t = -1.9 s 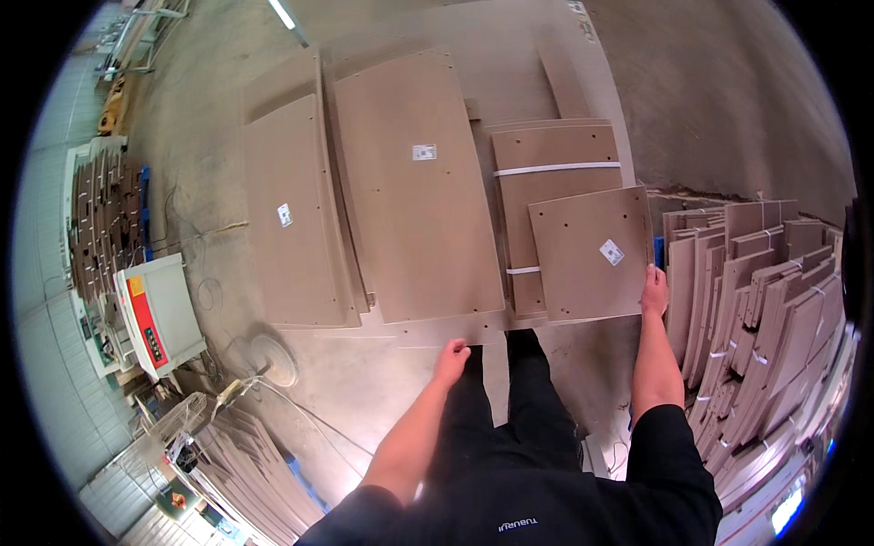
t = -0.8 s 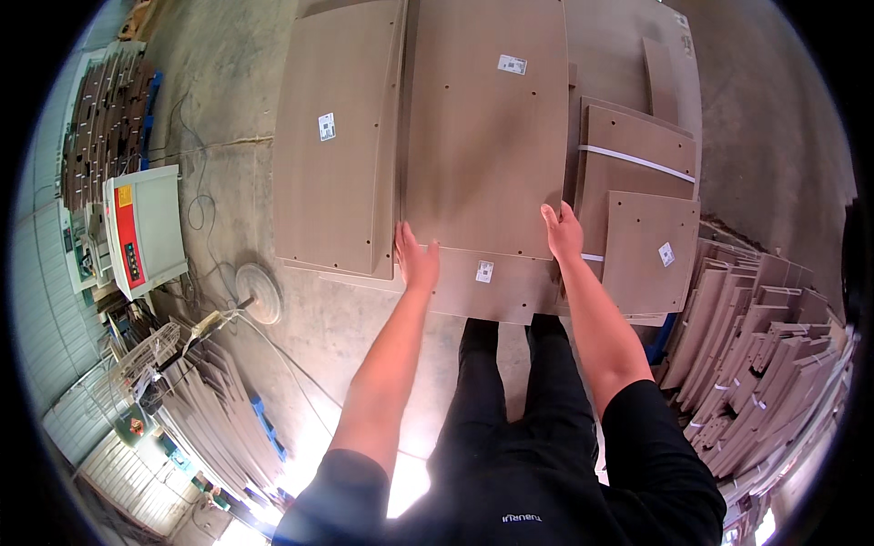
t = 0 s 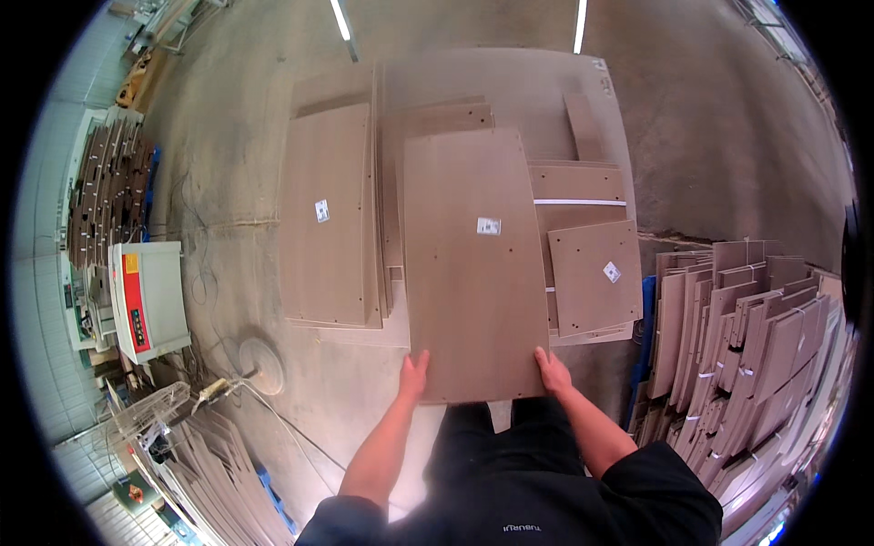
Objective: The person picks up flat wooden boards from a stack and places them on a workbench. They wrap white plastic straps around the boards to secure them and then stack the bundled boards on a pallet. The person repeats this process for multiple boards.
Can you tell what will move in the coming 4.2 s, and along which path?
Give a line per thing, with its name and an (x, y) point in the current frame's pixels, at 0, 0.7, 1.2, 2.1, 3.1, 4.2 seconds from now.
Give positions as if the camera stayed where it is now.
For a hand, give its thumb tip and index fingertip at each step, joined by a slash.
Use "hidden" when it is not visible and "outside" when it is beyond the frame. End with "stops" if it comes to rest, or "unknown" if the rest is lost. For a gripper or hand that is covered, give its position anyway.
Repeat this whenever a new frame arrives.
long brown wooden boards with label: (471, 262) (468, 309) (565, 399) outside (505, 541) (493, 528)
left hand: (425, 351)/(417, 350) (397, 335)/(418, 345) (495, 380)/(491, 376) outside/(554, 543) outside outside
right hand: (538, 352)/(544, 353) (497, 435)/(520, 432) (492, 527)/(497, 521) outside outside/(447, 535) (489, 545)/(492, 527)

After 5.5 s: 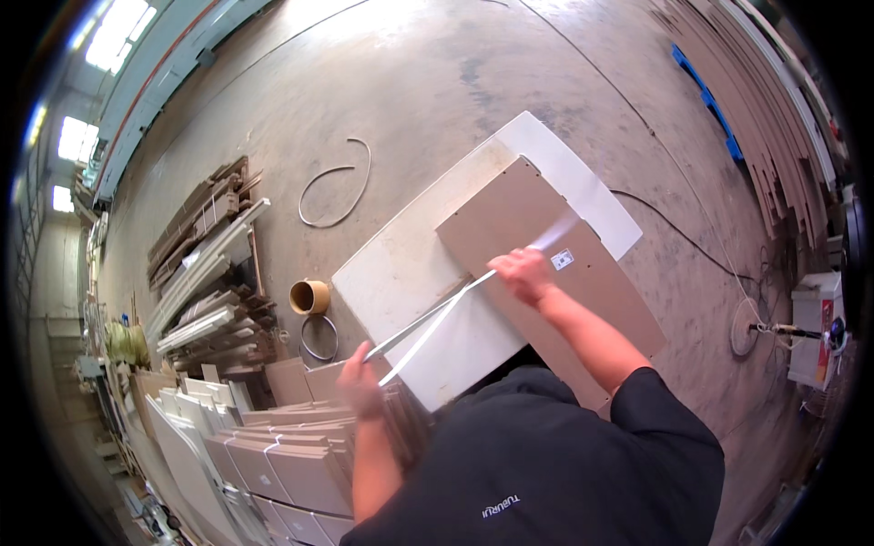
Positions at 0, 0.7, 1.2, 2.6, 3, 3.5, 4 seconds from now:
white plastic strap: (471, 285) (488, 255) (491, 257) (512, 231) stops
left hand: (362, 360)/(362, 342) (341, 346)/(332, 332) (383, 340)/(374, 327) (467, 391)/(467, 380) (463, 390)/(461, 378) unknown
right hand: (506, 269)/(499, 268) (588, 183)/(584, 181) (573, 206)/(576, 200) (605, 373)/(608, 382) (606, 373)/(608, 381) (614, 370)/(615, 379) (606, 380)/(608, 383)

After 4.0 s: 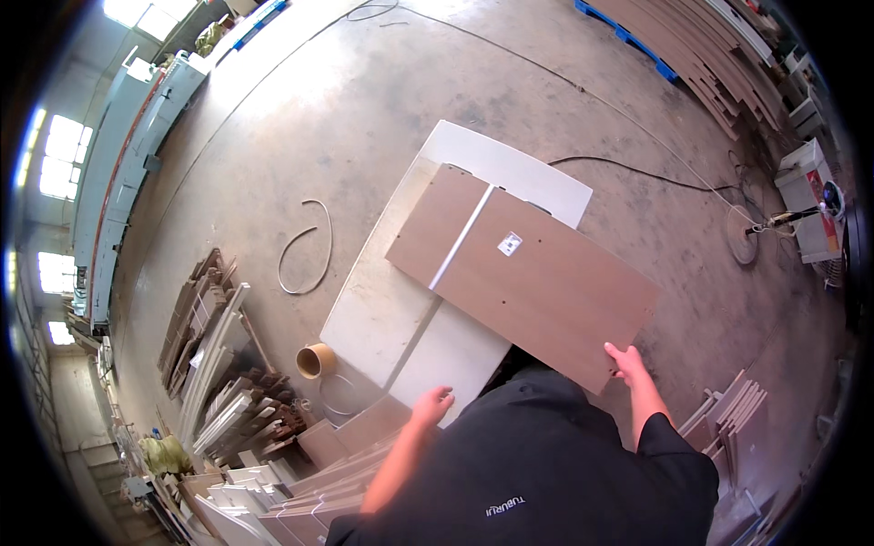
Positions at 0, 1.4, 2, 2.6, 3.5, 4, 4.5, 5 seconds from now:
long brown wooden boards with label: (519, 273) (434, 223) (434, 223) (434, 223) (432, 218) (433, 218) (431, 225) (430, 233)
white plastic strap: hidden (401, 366) (441, 302) (449, 277) (467, 239) stops
left hand: (454, 398)/(450, 390) (333, 426)/(330, 426) (380, 372)/(379, 356) (346, 359)/(325, 356) (447, 318)/(427, 309) (503, 342)/(493, 340) (510, 311)/(486, 319) (511, 299)/(487, 315)
right hand: (606, 345)/(611, 346) (547, 323)/(545, 308) (474, 254)/(466, 255) (518, 164)/(515, 162) (548, 219)/(550, 221) (553, 227)/(557, 226) (554, 227)/(555, 224) (545, 223)/(550, 219)

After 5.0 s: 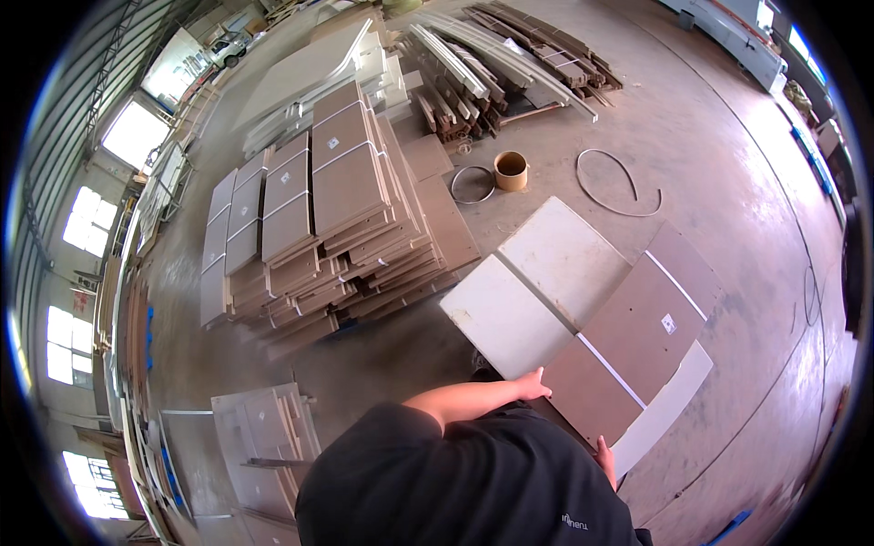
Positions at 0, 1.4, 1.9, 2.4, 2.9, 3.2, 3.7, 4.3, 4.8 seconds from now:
long brown wooden boards with label: (634, 339) (621, 326) (539, 335) (432, 365) (326, 353) (277, 335) (230, 300) (227, 264) (226, 264)
white plastic strap: (676, 284) (676, 296) (618, 301) (502, 302) (379, 270) (319, 268) (255, 263) (246, 249) (242, 247)
white plastic strap: (612, 370) (587, 345) (510, 346) (404, 383) (305, 389) (263, 377) (209, 341) (201, 280) (201, 280)
left hand: (550, 395)/(539, 366) (531, 349)/(530, 350) (449, 350)/(453, 352) (339, 410)/(355, 423) (269, 430)/(280, 419) (243, 417)/(251, 403) (193, 366)/(205, 360) (194, 292)/(198, 293) (194, 301)/(199, 300)
right hand: (599, 438)/(598, 442) (553, 419)/(545, 424) (589, 376)/(577, 382) (552, 323)/(548, 329) (432, 298)/(433, 302) (358, 278)/(365, 285) (291, 276)/(295, 287) (253, 279)/(264, 289) (257, 278)/(259, 295)

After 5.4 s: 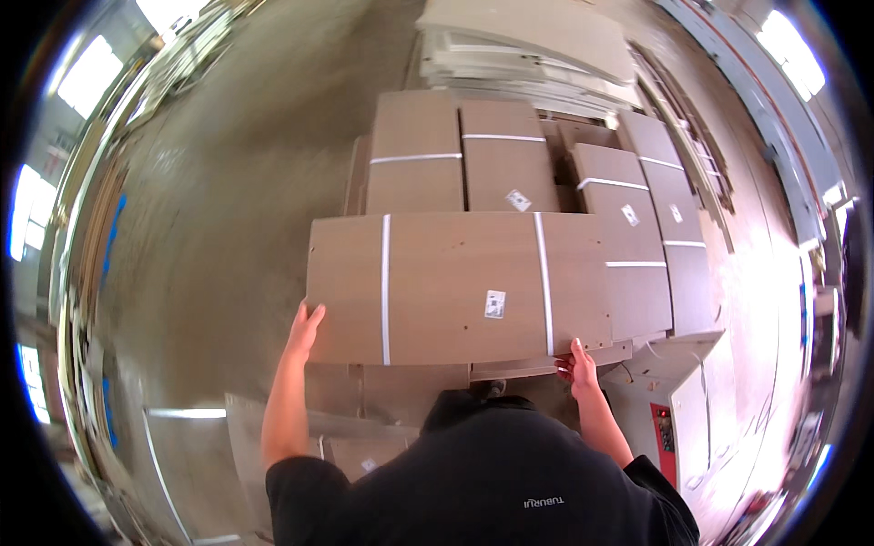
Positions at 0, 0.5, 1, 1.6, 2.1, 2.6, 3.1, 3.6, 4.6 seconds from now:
long brown wooden boards with label: (462, 287) (453, 293) (433, 299) stops
small square brown boards: outside outside outside (377, 462) (354, 485) (340, 529) (337, 536) stops
short strapped bundle of brown boards: (341, 471) (341, 471) (341, 471) (341, 471) (341, 471) (341, 471) (361, 467) (343, 478) (388, 396)
white plastic strap: (385, 289) (384, 295) (388, 307) stops
left hand: (322, 308)/(319, 296) (328, 358)/(307, 355) (479, 504)/(487, 505) (417, 487)/(429, 482) (389, 511)/(390, 507) (379, 540)/(380, 534) (402, 496)/(417, 500) (379, 504)/(393, 496) (374, 461)/(381, 443)
right hand: (576, 339)/(565, 350) (579, 328)/(566, 337) (577, 318)/(562, 334) (522, 431)/(529, 429) (498, 452)/(504, 449) (466, 459)/(473, 455) (481, 466)/(489, 463) (387, 471)/(395, 466) (498, 411)/(491, 396)

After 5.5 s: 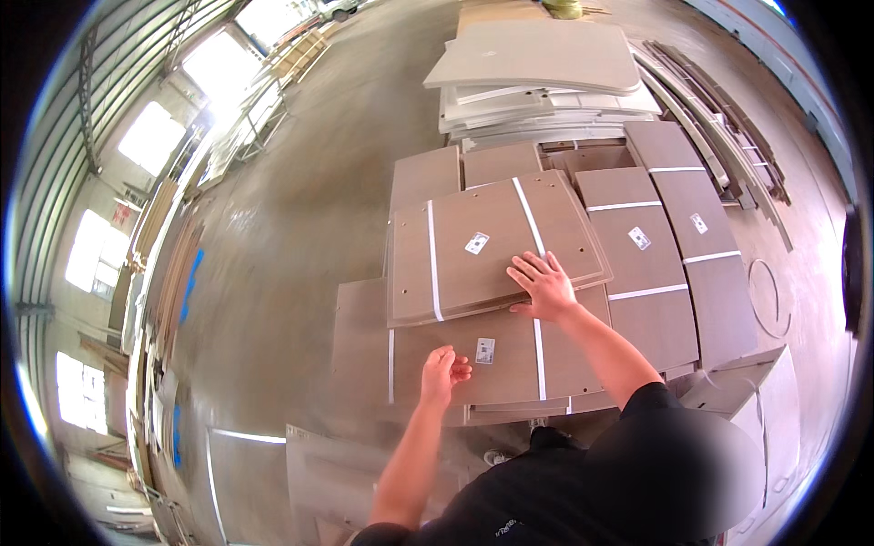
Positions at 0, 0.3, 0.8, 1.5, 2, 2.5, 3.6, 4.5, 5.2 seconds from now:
short strapped bundle of brown boards: (489, 246) (476, 237) (473, 198) (473, 190) (458, 193) (458, 193) (458, 193) hidden hidden
left hand: (455, 351)/(459, 347) (469, 363)/(469, 358) (469, 364)/(470, 360) (471, 368)/(471, 364) (496, 479)/(494, 474) outside outside outside outside
right hand: (517, 307)/(515, 267) (490, 299)/(486, 261) (485, 251)/(481, 224) (485, 237)/(479, 211) (492, 441)/(479, 420) (519, 514)/(521, 503) outside (397, 542)/(403, 542) (413, 538)/(418, 536)

